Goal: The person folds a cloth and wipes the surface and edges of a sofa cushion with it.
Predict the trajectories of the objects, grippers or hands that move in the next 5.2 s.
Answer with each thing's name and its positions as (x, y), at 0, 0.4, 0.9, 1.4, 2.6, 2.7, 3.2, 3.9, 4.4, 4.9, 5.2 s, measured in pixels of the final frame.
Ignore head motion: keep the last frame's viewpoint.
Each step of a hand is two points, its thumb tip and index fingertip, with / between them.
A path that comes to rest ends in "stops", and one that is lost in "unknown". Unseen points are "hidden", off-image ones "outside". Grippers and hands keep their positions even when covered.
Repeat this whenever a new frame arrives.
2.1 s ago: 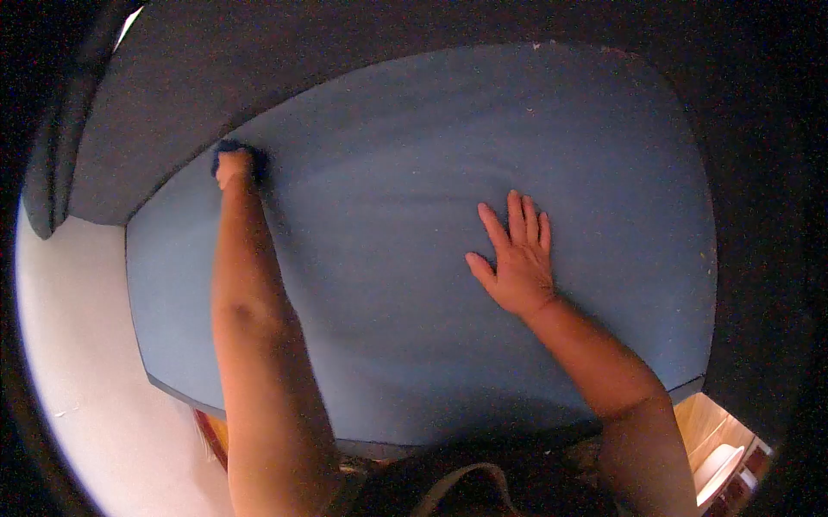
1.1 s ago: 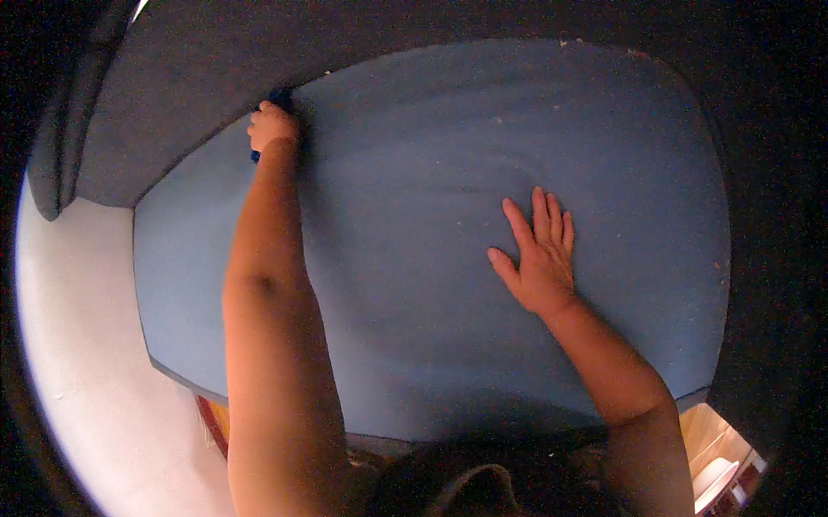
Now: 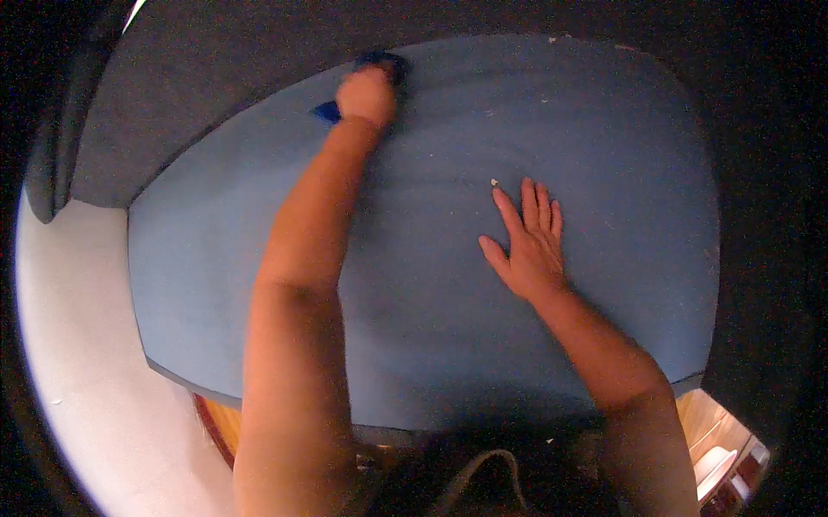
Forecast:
dark blue cloth: (371, 75) (262, 139) (225, 180) (444, 105) (520, 190) (515, 200) (535, 198) (576, 264) (306, 261) (490, 295) (278, 269)
left hand: (384, 88)/(388, 74) (263, 127)/(252, 122) (226, 176)/(217, 178) (441, 99)/(450, 80) (501, 205)/(517, 176) (491, 205)/(507, 174) (522, 217)/(540, 195) (567, 288)/(584, 263) (300, 262)/(284, 248) (465, 311)/(492, 290) (290, 266)/(278, 258)

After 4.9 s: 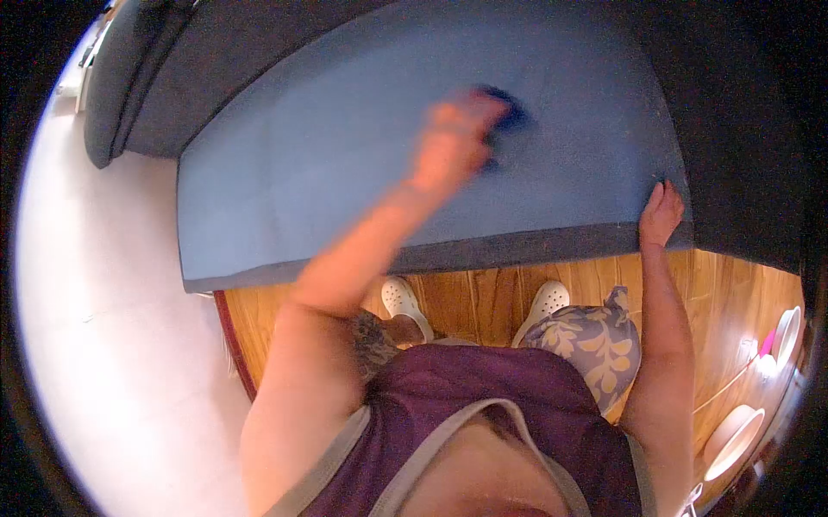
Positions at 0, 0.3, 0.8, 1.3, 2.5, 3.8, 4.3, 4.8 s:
dark blue cloth: (497, 119) (297, 163) (506, 155) (561, 233) (555, 180) (547, 198) (359, 105) (332, 152)
left hand: (474, 144)/(496, 109) (309, 159)/(299, 152) (491, 173)/(513, 156) (549, 271)/(574, 234) (422, 198)/(411, 165) (574, 156)/(586, 163) (360, 98)/(333, 82) (331, 158)/(320, 134)
right hand: (659, 186)/(667, 180) (653, 182)/(663, 178) (654, 185)/(662, 180) (651, 171)/(660, 168) (581, 225)/(561, 200) (570, 284)/(596, 198) (620, 230)/(629, 202) (577, 208)/(589, 183)

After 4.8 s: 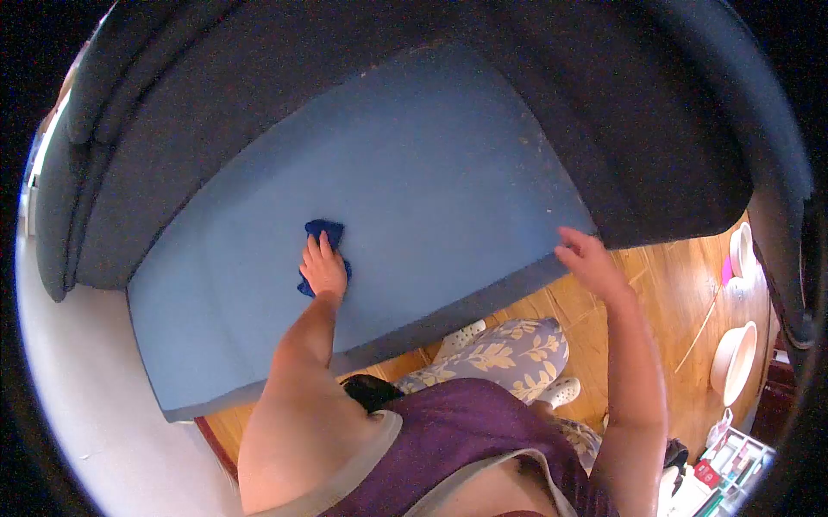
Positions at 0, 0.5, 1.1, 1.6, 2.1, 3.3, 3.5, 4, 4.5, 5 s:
dark blue cloth: (323, 249) (288, 195) (279, 131) (350, 94) (281, 114) (419, 103) stops
left hand: (334, 254)/(321, 233) (279, 182)/(263, 175) (281, 114)/(269, 118) (377, 74)/(367, 69) (290, 89)/(282, 90) (386, 74)/(380, 69) (404, 73)/(405, 64) (439, 68)/(441, 54) (434, 55)/(427, 50) (424, 49)/(423, 44)
right hand: (558, 252)/(559, 233) (503, 222)/(506, 196) (452, 239)/(458, 199) unknown

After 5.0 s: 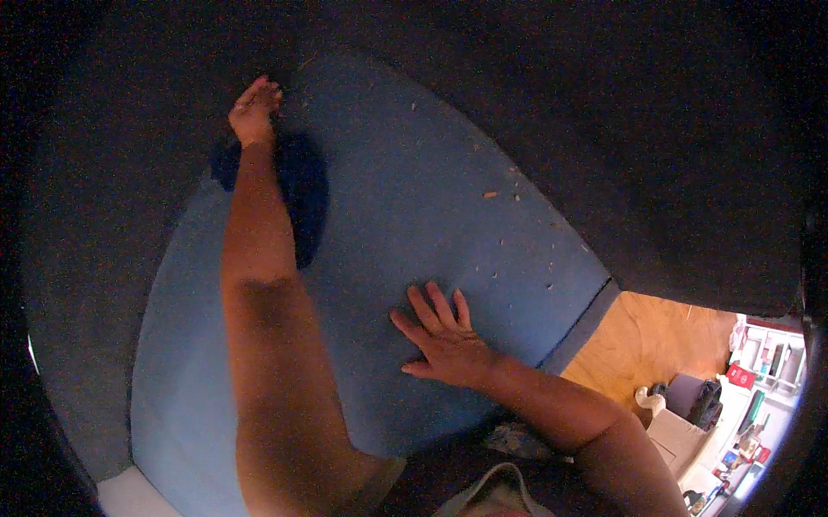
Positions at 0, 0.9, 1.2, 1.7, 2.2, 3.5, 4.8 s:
dark blue cloth: (292, 185) (292, 185) (292, 185) (292, 185) (292, 185) (282, 91) (404, 95)
left hand: (276, 86)/(274, 77) (320, 64)/(305, 52) (316, 66)/(303, 57) (265, 93)/(262, 88) (316, 197)/(293, 151) (289, 78)/(277, 60) (393, 96)/(405, 80)
right hand: (406, 367)/(394, 315) (396, 365)/(384, 308) (396, 367)/(384, 310) (402, 366)/(392, 313) (406, 364)/(393, 311) (398, 359)/(387, 305) (395, 355)/(383, 301)

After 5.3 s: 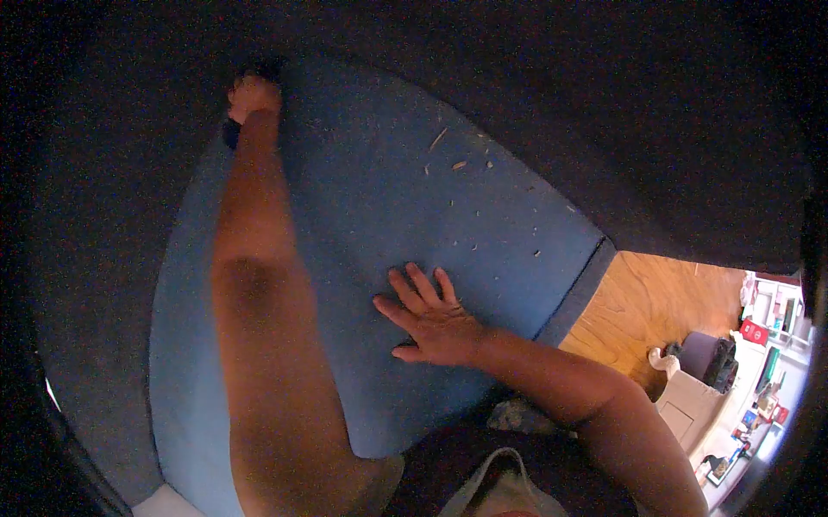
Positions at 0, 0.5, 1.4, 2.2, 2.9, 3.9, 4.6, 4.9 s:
dark blue cloth: (251, 93) (237, 76) (330, 111) (423, 151) (487, 193) (557, 248) (549, 283) (241, 270)
left hand: (262, 78)/(250, 69) (242, 77)/(231, 73) (367, 87)/(356, 78) (463, 146)/(455, 131) (540, 197)/(538, 183) (556, 263)/(585, 250) (543, 303)/(571, 283) (247, 314)/(227, 284)
right hand: (400, 352)/(378, 302) (397, 354)/(376, 303) (668, 407)/(671, 388) (626, 429)/(628, 413) (616, 430)/(615, 415) (591, 405)/(590, 388) (595, 407)/(593, 394) (601, 406)/(601, 390)

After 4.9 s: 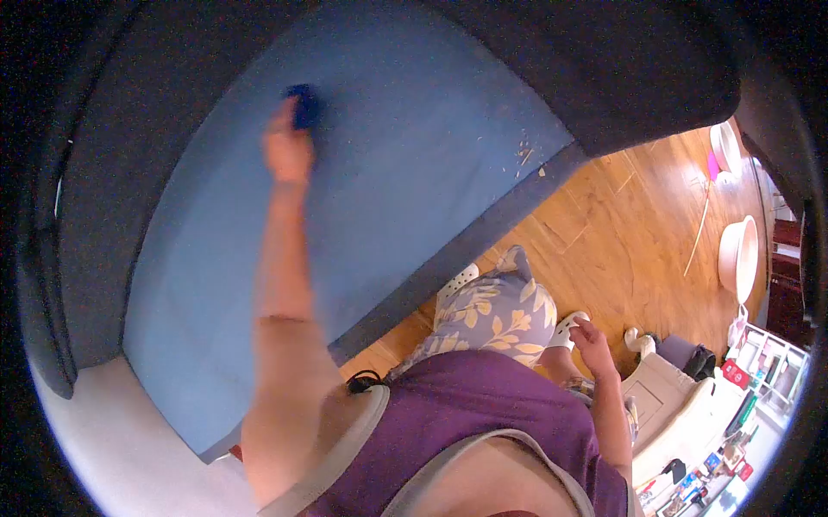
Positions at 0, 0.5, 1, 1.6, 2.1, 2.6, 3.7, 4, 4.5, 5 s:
dark blue cloth: (300, 109) (480, 135) (471, 112) (563, 142) (421, 33) (521, 68) (560, 138) (504, 72) (587, 198) (533, 142)
left hand: (296, 130)/(295, 99) (472, 149)/(483, 122) (479, 115)/(489, 100) (570, 147)/(574, 143) (432, 34)/(431, 22) (504, 65)/(521, 52) (581, 153)/(584, 146) (518, 80)/(525, 67) (534, 191)/(567, 169) (559, 145)/(578, 142)
right hand: (573, 331)/(574, 319) (551, 334)/(551, 326) (556, 352)/(560, 339) (556, 351)/(560, 335) (556, 353)/(559, 349) (562, 344)/(563, 333) (553, 344)/(554, 334) (554, 343)/(556, 333) (616, 273)/(611, 263) (563, 293)/(561, 285)

